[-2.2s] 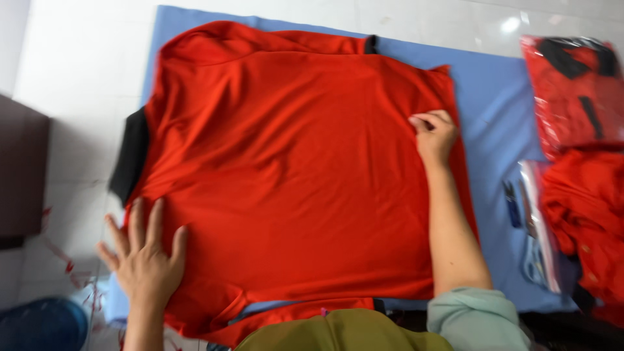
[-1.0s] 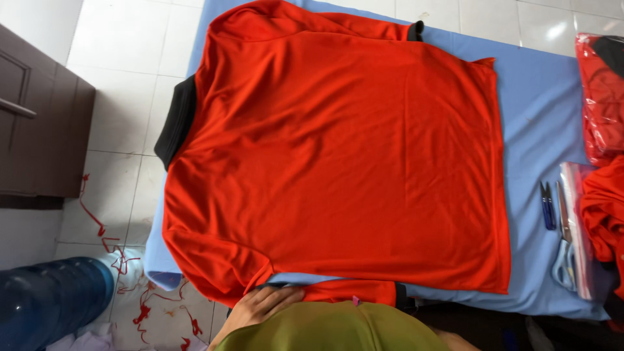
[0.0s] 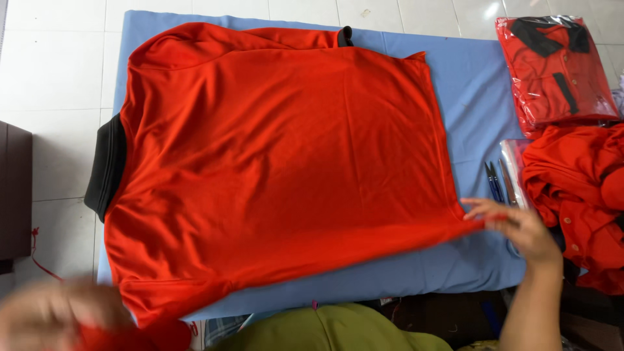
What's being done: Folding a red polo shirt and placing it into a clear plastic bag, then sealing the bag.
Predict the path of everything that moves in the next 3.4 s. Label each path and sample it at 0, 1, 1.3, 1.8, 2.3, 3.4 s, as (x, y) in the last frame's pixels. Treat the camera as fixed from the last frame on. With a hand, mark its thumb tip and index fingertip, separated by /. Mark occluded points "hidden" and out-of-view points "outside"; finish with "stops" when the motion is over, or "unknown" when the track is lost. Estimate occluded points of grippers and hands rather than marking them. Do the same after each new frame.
red long-sleeved polo shirt with black collar: (283, 166) (286, 136) stops
right hand: (486, 226)/(478, 228) (457, 163)/(463, 165) (453, 167)/(461, 168) (462, 165)/(467, 173) (458, 171)/(466, 176) (390, 209)/(393, 203)

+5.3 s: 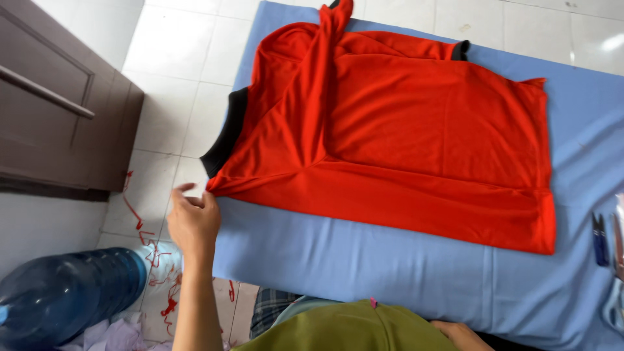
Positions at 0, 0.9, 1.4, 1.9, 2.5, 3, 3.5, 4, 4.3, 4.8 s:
red long-sleeved polo shirt with black collar: (385, 141) (378, 144) (375, 144) (370, 148) (372, 147) (360, 146) (376, 148) (376, 176) (379, 181) (372, 175)
left hand: (203, 203)/(195, 194) (214, 190)/(203, 190) (209, 189)/(204, 191) (202, 188)/(195, 192) (199, 190)/(190, 189) (198, 195)/(191, 196) (221, 168)/(201, 184) (218, 200)/(189, 207) (258, 205)/(231, 176) (226, 205)/(204, 177)
right hand: (436, 344)/(421, 339) (548, 238)/(545, 239) (555, 237)/(552, 242) (549, 252)/(546, 258) (531, 258)/(537, 256) outside (527, 227)/(550, 241) (550, 260)/(561, 275) (552, 265)/(566, 273) (539, 209)/(563, 201)

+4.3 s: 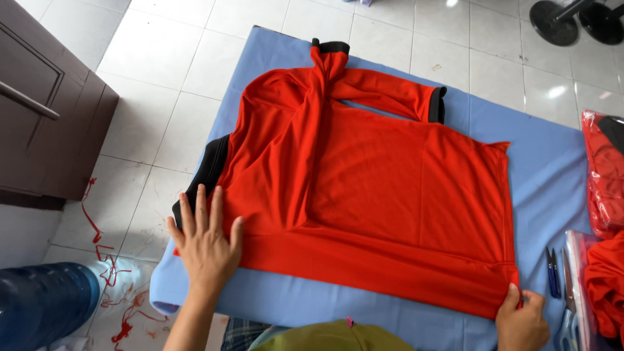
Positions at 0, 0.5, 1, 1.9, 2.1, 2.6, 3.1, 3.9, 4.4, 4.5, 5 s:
red long-sleeved polo shirt with black collar: (363, 205) (362, 205) (359, 201) (346, 200) (352, 198) (347, 195) (347, 197) (349, 194) (343, 198) stops
left hand: (243, 224)/(217, 192) (209, 222)/(188, 191) (233, 234)/(188, 191) (235, 235)/(194, 193) (231, 232)/(194, 194) (231, 233)/(195, 195) (230, 233)/(194, 195) (226, 249)/(191, 196) (274, 212)/(254, 177) (267, 208)/(243, 173) (284, 114)/(273, 92)
right hand: (514, 292)/(525, 300) (504, 240)/(524, 233) (315, 64)/(318, 65) (442, 257)/(446, 259) (458, 242)/(465, 253) (423, 251)/(445, 249) (425, 249)/(418, 250) (473, 269)/(476, 261) (441, 253)/(462, 227) (475, 245)/(490, 226) (496, 153)/(502, 138)

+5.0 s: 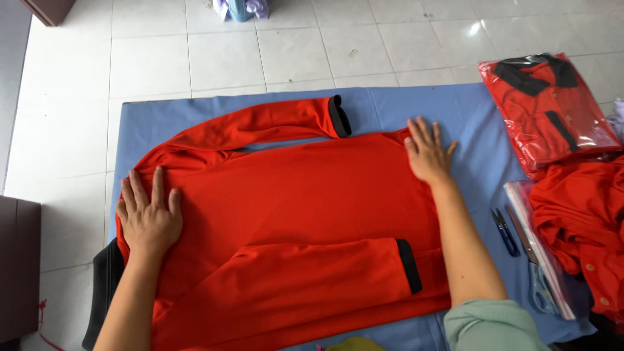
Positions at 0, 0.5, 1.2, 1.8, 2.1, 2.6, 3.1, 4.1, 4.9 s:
red long-sleeved polo shirt with black collar: (288, 239) (291, 247) (310, 240) (306, 251) (299, 249) (274, 263) (294, 266) (312, 256) (310, 255)
left hand: (178, 195)/(160, 175) (130, 164)/(130, 167) (144, 165)/(148, 162) (130, 276)/(155, 266) (149, 282)/(152, 256) (131, 293)/(142, 286) (124, 312)/(155, 291) (105, 253)/(134, 231) (101, 248)/(120, 230)
right hand: (409, 145)/(411, 127) (422, 127)/(427, 122) (412, 147)/(413, 135) (467, 214)/(442, 214) (318, 150)/(328, 112) (344, 263)/(358, 237) (406, 258)/(406, 251) (426, 180)/(428, 173) (432, 178)/(436, 174)

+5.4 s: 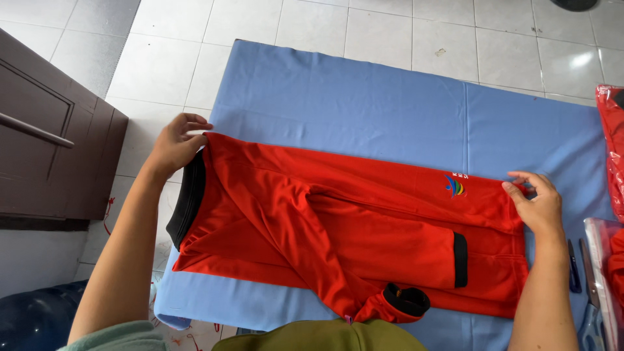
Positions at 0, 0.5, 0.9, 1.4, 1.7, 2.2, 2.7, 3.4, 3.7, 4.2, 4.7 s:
left hand: (203, 145)/(207, 131) (214, 137)/(210, 140) (218, 136)/(208, 141) (253, 177)/(239, 140) (202, 139)/(198, 126) (231, 184)/(243, 163) (227, 176)/(230, 178) (259, 205)/(250, 155) (261, 204)/(262, 180) (259, 203)/(259, 179) (261, 210)/(258, 180)
right hand: (508, 191)/(511, 180) (507, 187)/(510, 190) (504, 182)/(509, 184) (473, 201)/(491, 182) (472, 203)/(500, 182) (491, 219)/(484, 207) (505, 228)/(491, 221) (497, 195)/(517, 180) (373, 287)/(386, 274) (448, 240)/(466, 224) (438, 264)/(448, 265)

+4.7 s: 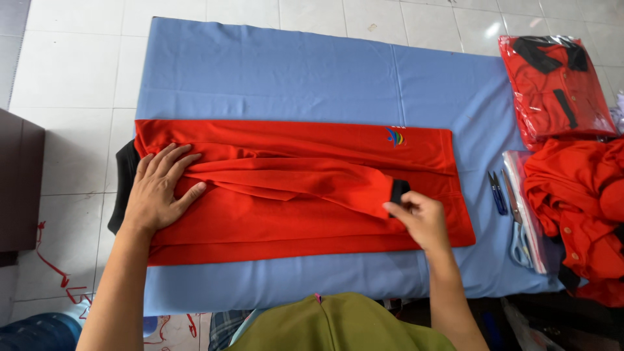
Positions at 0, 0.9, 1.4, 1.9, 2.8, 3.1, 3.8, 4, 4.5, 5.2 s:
red long-sleeved polo shirt with black collar: (299, 192) (299, 190) (299, 193) (294, 199) (303, 191) (306, 193) (306, 193) (306, 193) (318, 195) (304, 196)
left hand: (208, 191)/(201, 162) (214, 191)/(202, 160) (204, 200)/(193, 164) (180, 195)/(199, 169) (206, 208)/(207, 217) (215, 209)/(207, 188) (300, 224)/(303, 192) (336, 183)/(339, 163) (341, 180)/(340, 170) (418, 238)/(426, 215)
right hand: (389, 214)/(397, 213) (395, 205)/(407, 215) (448, 238)/(484, 236) outside (236, 72)/(226, 72) (221, 85)/(222, 58) (427, 161)/(442, 147) (447, 178)/(447, 170) (464, 181)/(465, 169) (454, 212)/(474, 212)

